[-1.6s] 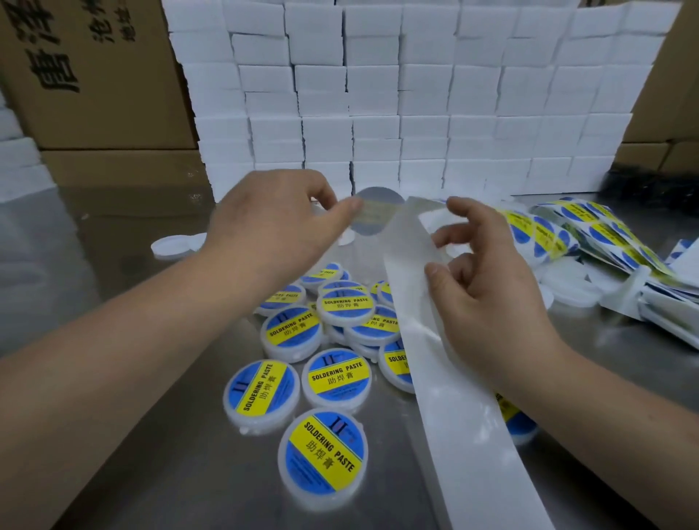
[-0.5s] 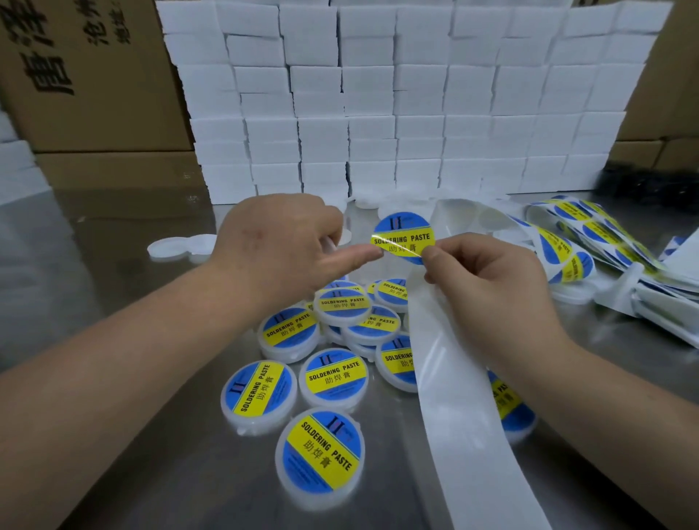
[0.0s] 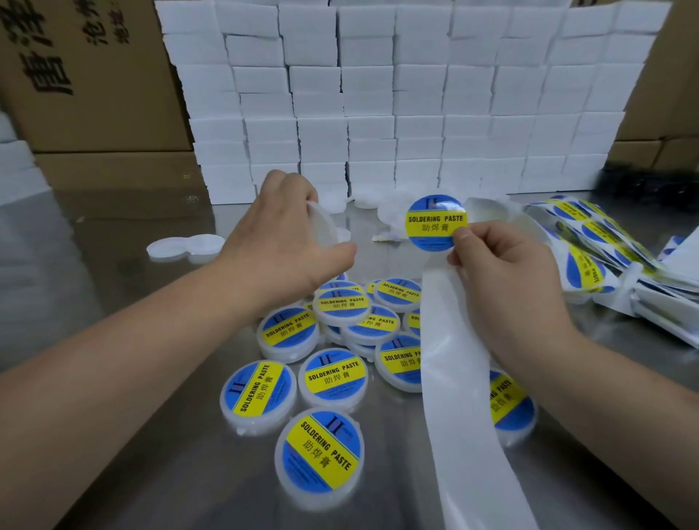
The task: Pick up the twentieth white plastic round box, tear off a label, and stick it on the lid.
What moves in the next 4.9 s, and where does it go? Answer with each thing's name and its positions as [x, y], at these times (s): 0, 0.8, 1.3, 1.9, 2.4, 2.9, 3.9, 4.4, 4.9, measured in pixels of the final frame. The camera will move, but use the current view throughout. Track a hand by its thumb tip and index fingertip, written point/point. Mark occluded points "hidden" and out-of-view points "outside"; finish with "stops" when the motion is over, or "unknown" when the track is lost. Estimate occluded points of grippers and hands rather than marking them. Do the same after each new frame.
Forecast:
white round plastic box: [322, 225] [371, 247] [380, 253] [381, 255] [391, 252] [391, 253] [339, 283] hidden hidden
round blue and yellow label: [436, 223] [387, 252] [386, 256] [385, 258] [394, 254] [392, 253] [340, 281] hidden hidden
long white label backing strip: [450, 311] [430, 337] [432, 338] [431, 339] [433, 341] [428, 342] [429, 331] [419, 308] [406, 285]
left hand: [356, 244]/[319, 211] [369, 205]/[401, 208] [404, 245]/[408, 215] [402, 243]/[409, 215] [411, 245]/[433, 222] [406, 226]/[410, 225] [357, 270]/[345, 241] [419, 264]/[437, 248] [392, 227]/[402, 244]
right hand: [453, 224]/[444, 248] [402, 255]/[396, 270] [402, 256]/[402, 282] [402, 257]/[403, 287] [403, 253]/[411, 287] [398, 264]/[399, 269] [422, 265]/[411, 277] [419, 274]/[418, 234] [466, 233]/[481, 216]

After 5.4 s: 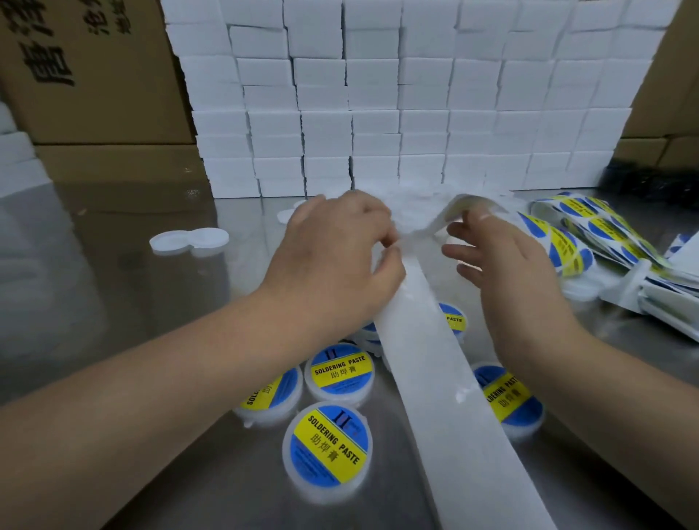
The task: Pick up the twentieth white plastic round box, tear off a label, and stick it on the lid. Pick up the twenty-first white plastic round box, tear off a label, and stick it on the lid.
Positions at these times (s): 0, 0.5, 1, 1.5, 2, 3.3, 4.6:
white round plastic box: [337, 230] [337, 230] [337, 230] [346, 230] [351, 201] [334, 220] [354, 235]
round blue and yellow label: hidden [452, 229] [409, 247] [423, 265] [412, 224] [377, 213] [422, 235]
long white label backing strip: [410, 290] [445, 308] [421, 301] [420, 308] [430, 299] [431, 300] [445, 312]
left hand: [400, 244]/[401, 259] [458, 309]/[408, 328] [325, 198]/[344, 196] [338, 236]/[330, 244] [339, 179]/[354, 182] [368, 202]/[369, 222] [405, 246]/[390, 225]
right hand: [464, 214]/[430, 222] [438, 245]/[436, 244] [435, 274]/[395, 279] [446, 277]/[449, 296] [428, 244]/[424, 235] [427, 246]/[428, 227] [436, 234]/[434, 261]

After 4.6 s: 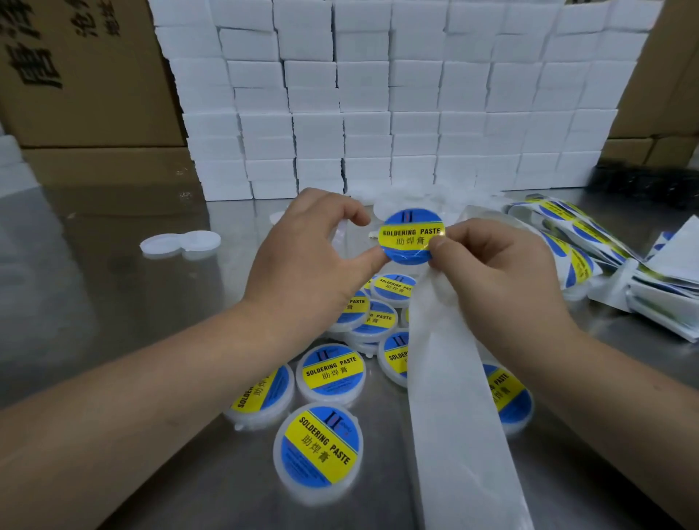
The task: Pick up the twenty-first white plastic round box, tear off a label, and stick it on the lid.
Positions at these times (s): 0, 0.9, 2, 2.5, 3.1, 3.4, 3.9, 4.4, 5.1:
white round plastic box: [340, 237] [368, 253] [377, 259] [378, 260] [380, 261] [379, 262] [378, 260] [377, 261] [380, 265]
round blue and yellow label: [411, 236] [376, 261] [382, 264] [382, 266] [382, 266] [381, 266] [383, 261] [388, 263] [388, 268]
long white label backing strip: [435, 311] [420, 336] [427, 346] stops
left hand: [394, 246]/[379, 226] [352, 192]/[397, 214] [405, 250]/[414, 218] [403, 254]/[418, 223] [406, 257]/[423, 225] [406, 257]/[423, 225] [409, 248]/[422, 223] [403, 234]/[422, 226] [389, 233]/[423, 227]
right hand: [425, 234]/[423, 262] [389, 260]/[385, 289] [394, 257]/[392, 287] [394, 260]/[397, 294] [390, 256]/[391, 294] [390, 255]/[393, 299] [395, 250]/[395, 291] [390, 261]/[400, 294] [388, 257]/[404, 298]

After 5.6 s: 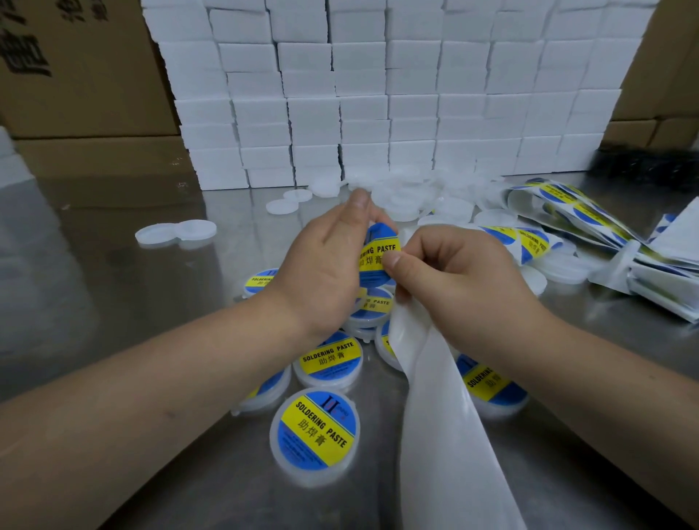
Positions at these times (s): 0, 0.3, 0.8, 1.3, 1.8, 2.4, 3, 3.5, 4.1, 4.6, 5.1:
white round plastic box: [371, 251] [371, 248] [369, 242] [354, 243] [340, 245] [240, 215] [333, 221] [348, 258] [367, 239] [371, 235] [371, 230]
round blue and yellow label: [378, 255] [379, 251] [380, 244] [375, 247] [363, 255] [426, 278] [399, 226] [386, 249] [398, 241] stops
long white label backing strip: [421, 341] [422, 341] [418, 340] [420, 353] [420, 370] [446, 385] [429, 325] [427, 335] stops
left hand: [365, 183]/[399, 238] [361, 176]/[402, 231] [359, 164]/[397, 216] [358, 171]/[378, 209] [312, 155]/[346, 218] [242, 171]/[239, 193] [329, 177]/[365, 186] [335, 203]/[360, 218] [366, 216]/[387, 179] [408, 227]/[406, 188] [391, 217]/[400, 179]
right hand: [377, 250]/[396, 288] [378, 246]/[402, 288] [382, 251]/[402, 289] [373, 260]/[397, 288] [363, 269]/[381, 299] [418, 270]/[489, 318] [408, 230]/[414, 262] [387, 243]/[401, 281] [404, 231]/[404, 262] stops

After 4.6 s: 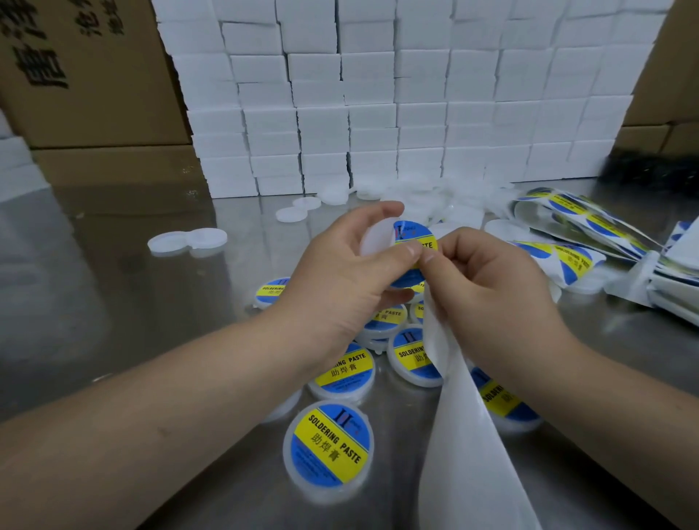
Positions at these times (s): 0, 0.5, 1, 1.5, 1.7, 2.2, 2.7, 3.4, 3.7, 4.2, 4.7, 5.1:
white round plastic box: [383, 246] [384, 241] [378, 237] [372, 238] [374, 238] [374, 241] [372, 239] [380, 238] [391, 239] [399, 237] [411, 253] [414, 269]
round blue and yellow label: [412, 251] [409, 251] [410, 249] [409, 247] [406, 252] [403, 245] [402, 243] [397, 244] [399, 243] [409, 239] [413, 252] [415, 267]
left hand: [421, 238]/[419, 199] [404, 228]/[413, 191] [399, 222]/[413, 183] [413, 238]/[411, 186] [405, 234]/[414, 187] [402, 228]/[417, 188] [413, 230]/[416, 186] [387, 214]/[411, 182] [383, 213]/[417, 182] [402, 216]/[419, 207] [387, 207]/[415, 221] [411, 210]/[386, 264]
right hand: [418, 246]/[421, 274] [415, 243]/[421, 278] [419, 242]/[422, 278] [407, 244]/[407, 269] [403, 248]/[408, 272] [403, 244]/[403, 276] [405, 241]/[403, 272] [403, 243]/[398, 268] [406, 242]/[404, 266] [405, 240]/[422, 280] [413, 244]/[410, 275] [433, 225]/[423, 279]

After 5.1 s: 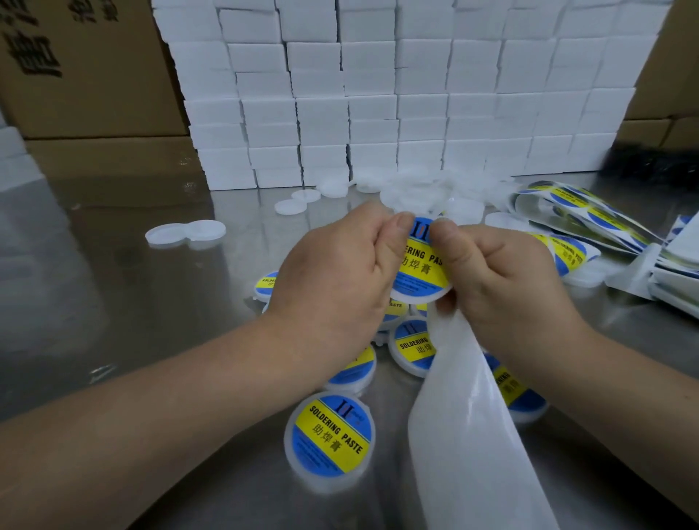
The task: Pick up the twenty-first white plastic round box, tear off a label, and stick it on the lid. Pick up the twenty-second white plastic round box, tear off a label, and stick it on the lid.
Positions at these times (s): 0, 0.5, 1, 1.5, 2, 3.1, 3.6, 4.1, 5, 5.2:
white round plastic box: [416, 260] [400, 256] [349, 370] stops
white round plastic box: [205, 229] [205, 229] [205, 229] [205, 229] [205, 229] hidden [217, 233] [241, 245] [374, 218] [372, 223]
round blue and yellow label: [417, 258] [401, 254] [351, 367] stops
long white label backing strip: [452, 339] [463, 323] [418, 299] [416, 267] [429, 282] [424, 294] [420, 295] stops
left hand: [414, 199]/[389, 255] [390, 190]/[353, 249] [382, 212]/[371, 236] [405, 203]/[421, 186] [432, 270]/[469, 182] [278, 189]/[286, 183] [214, 239]/[210, 222] [259, 244]/[245, 221] [404, 231]/[372, 239] [411, 216]/[377, 232]
right hand: [437, 215]/[425, 271] [474, 190]/[438, 279] [434, 262]/[421, 199] [475, 200]/[443, 227] [478, 186]/[441, 207] [428, 256]/[410, 253] [438, 255]/[431, 259] [419, 259]/[385, 234] [417, 240]/[412, 259] [419, 246]/[412, 261]

